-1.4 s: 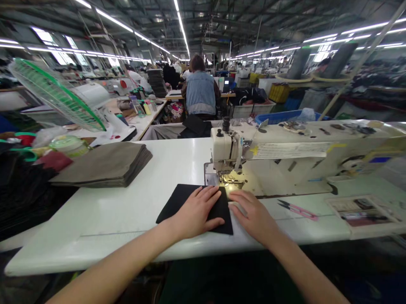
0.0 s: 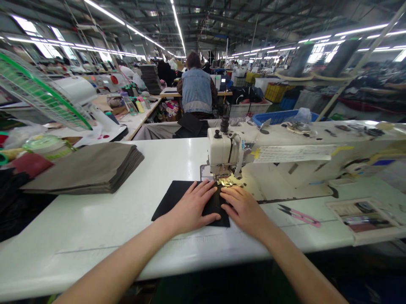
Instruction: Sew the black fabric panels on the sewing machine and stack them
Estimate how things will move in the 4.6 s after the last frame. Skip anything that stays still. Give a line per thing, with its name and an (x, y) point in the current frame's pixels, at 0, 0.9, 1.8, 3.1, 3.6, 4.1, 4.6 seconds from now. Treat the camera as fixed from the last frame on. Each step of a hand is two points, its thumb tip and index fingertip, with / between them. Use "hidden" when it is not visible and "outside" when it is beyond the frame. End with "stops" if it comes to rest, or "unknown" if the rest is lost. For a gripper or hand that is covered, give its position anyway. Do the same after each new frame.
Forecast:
black fabric panel with olive-grey reverse: (191, 202) (193, 182) (189, 171) (180, 178) (192, 199) (196, 211) (197, 205)
left hand: (219, 218)/(218, 189) (216, 208)/(220, 197) (215, 194)/(220, 186) (193, 189)/(201, 181) (177, 202)/(192, 186) (215, 214)/(220, 193) (213, 211)/(220, 190)
right hand: (224, 205)/(219, 197) (225, 199)/(220, 195) (228, 202)/(223, 194) (237, 204)/(235, 198) (237, 203)/(232, 198) (223, 216)/(218, 206) (223, 212)/(219, 199)

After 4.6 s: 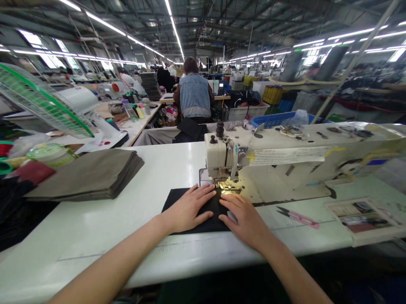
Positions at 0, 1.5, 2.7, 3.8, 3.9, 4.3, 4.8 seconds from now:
black fabric panel with olive-grey reverse: (196, 209) (188, 176) (179, 146) hidden hidden hidden hidden
black fabric panel with olive-grey reverse: (87, 171) (87, 171) (87, 171) (159, 203) (185, 213) (196, 237) (199, 221)
left hand: (212, 215)/(219, 194) (209, 197)/(218, 188) (179, 186)/(179, 175) (180, 241)/(185, 244) (198, 276)/(201, 278) (181, 244)/(177, 247) (183, 211)/(176, 218)
right hand: (223, 215)/(218, 203) (223, 202)/(220, 197) (225, 215)/(223, 203) (207, 254)/(192, 230) (213, 278)/(191, 242) (230, 239)/(227, 243) (225, 212)/(223, 199)

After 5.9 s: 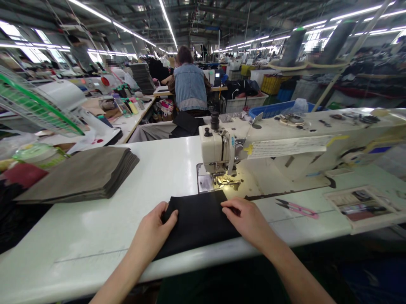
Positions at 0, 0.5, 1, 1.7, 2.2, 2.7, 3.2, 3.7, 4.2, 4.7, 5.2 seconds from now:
black fabric panel with olive-grey reverse: (199, 220) (198, 220) (197, 224) (199, 223) (196, 222) (190, 214) (188, 205) (189, 202) (186, 191) (183, 172) (183, 170)
left hand: (177, 211)/(168, 219) (177, 211)/(169, 219) (170, 211)/(166, 218) (171, 210)/(170, 214) (198, 219)/(199, 200) (214, 224)/(217, 197) (211, 214)/(215, 190) (211, 213)/(214, 189) (209, 227)/(221, 210) (205, 192)/(214, 184) (204, 190)/(213, 182)
right hand: (225, 209)/(220, 208) (225, 209)/(220, 208) (225, 214)/(220, 211) (224, 214)/(219, 210) (206, 216)/(198, 202) (224, 211)/(214, 202) (221, 203)/(213, 195) (222, 204)/(214, 196) (225, 215)/(218, 209) (219, 193)/(216, 190) (224, 202)/(220, 195)

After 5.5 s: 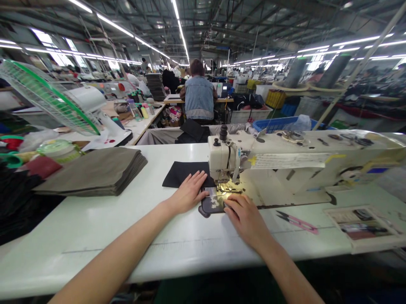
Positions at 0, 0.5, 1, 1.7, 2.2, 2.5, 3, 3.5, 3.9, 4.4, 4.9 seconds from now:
black fabric panel with olive-grey reverse: (188, 175) (187, 168) (199, 209) (193, 208) (193, 204) (192, 206) (191, 188) (188, 176) (187, 177) (186, 173) (177, 155)
left hand: (208, 192)/(210, 178) (179, 170)/(182, 170) (192, 213)/(195, 209) (214, 214)/(217, 192) (214, 213)/(216, 191) (211, 246)/(227, 228) (209, 218)/(221, 206) (209, 197)/(217, 189) (209, 199)/(217, 189) (202, 194)/(201, 184) (121, 178)/(117, 179)
right hand: (227, 208)/(224, 204) (229, 213)/(224, 208) (219, 217)/(214, 208) (224, 210)/(216, 204) (224, 210)/(217, 203) (230, 239)/(221, 226) (224, 212)/(218, 207) (224, 204)/(220, 200) (226, 215)/(221, 201) (227, 215)/(222, 204) (225, 220)/(223, 206)

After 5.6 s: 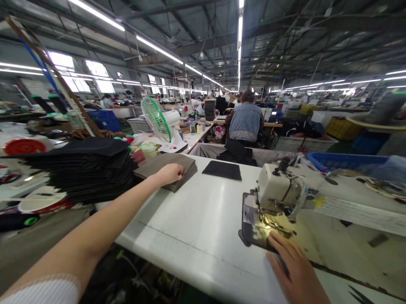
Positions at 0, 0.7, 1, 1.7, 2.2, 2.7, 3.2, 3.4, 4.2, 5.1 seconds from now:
black fabric panel with olive-grey reverse: (165, 167) (183, 174) (234, 235) (245, 240) (246, 237) (248, 239) (245, 238) (243, 239) (243, 240) (241, 226)
left hand: (180, 177)/(180, 178) (205, 195)/(205, 197) (231, 300)/outside (225, 226)/(218, 227) (222, 219)/(216, 222) (222, 219)/(217, 222) (222, 218)/(217, 220) (216, 212)/(214, 219) (226, 229)/(239, 228) (257, 242)/(262, 220)
right hand: (269, 256)/(267, 238) (266, 260)/(264, 236) outside/(248, 265) (264, 243)/(265, 227) (270, 245)/(263, 241) (271, 246)/(264, 240) (270, 245)/(264, 242) (269, 245)/(264, 244) (257, 241)/(243, 225) (267, 242)/(260, 228)

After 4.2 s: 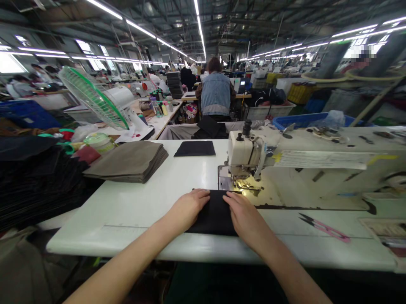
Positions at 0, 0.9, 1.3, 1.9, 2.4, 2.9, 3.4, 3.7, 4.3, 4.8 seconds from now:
black fabric panel with olive-grey reverse: (216, 212) (210, 201) (210, 199) (209, 196) (208, 179) (206, 168) (206, 169) (202, 176) (201, 180) (206, 190)
left hand: (203, 205)/(215, 201) (232, 208)/(235, 188) (231, 206)/(235, 186) (228, 228)/(243, 219) (228, 211)/(237, 200) (227, 191)/(234, 184) (226, 190)/(231, 180) (215, 188)/(221, 178) (191, 179)/(199, 162) (199, 189)/(196, 180)
right hand: (231, 207)/(218, 198) (240, 205)/(234, 195) (239, 205)/(234, 195) (246, 226)/(238, 213) (240, 203)/(234, 197) (241, 199)/(236, 194) (243, 202)/(237, 194) (247, 207)/(243, 202) stops

